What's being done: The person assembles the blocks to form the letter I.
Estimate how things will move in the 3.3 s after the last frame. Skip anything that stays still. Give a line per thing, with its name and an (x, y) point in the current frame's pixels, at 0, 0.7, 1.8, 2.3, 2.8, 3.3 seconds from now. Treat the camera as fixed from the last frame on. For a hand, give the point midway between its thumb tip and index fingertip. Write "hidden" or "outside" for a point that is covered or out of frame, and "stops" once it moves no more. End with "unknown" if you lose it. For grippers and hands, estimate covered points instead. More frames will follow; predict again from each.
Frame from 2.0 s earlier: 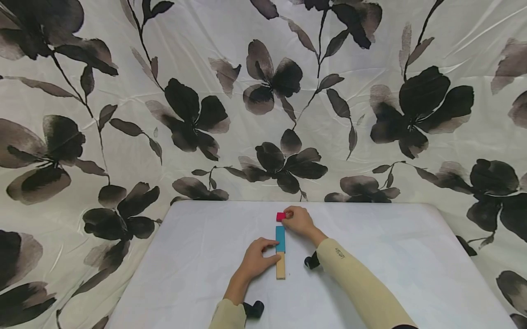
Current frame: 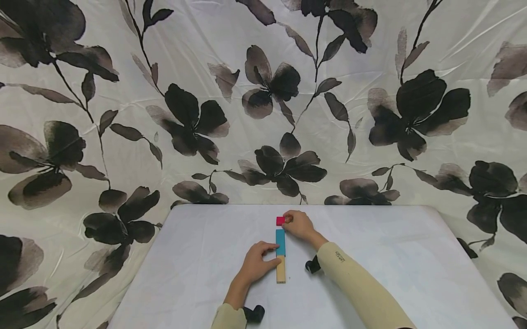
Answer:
right hand: (276, 220) (276, 219) (288, 220) (295, 224) (303, 228) (317, 231)

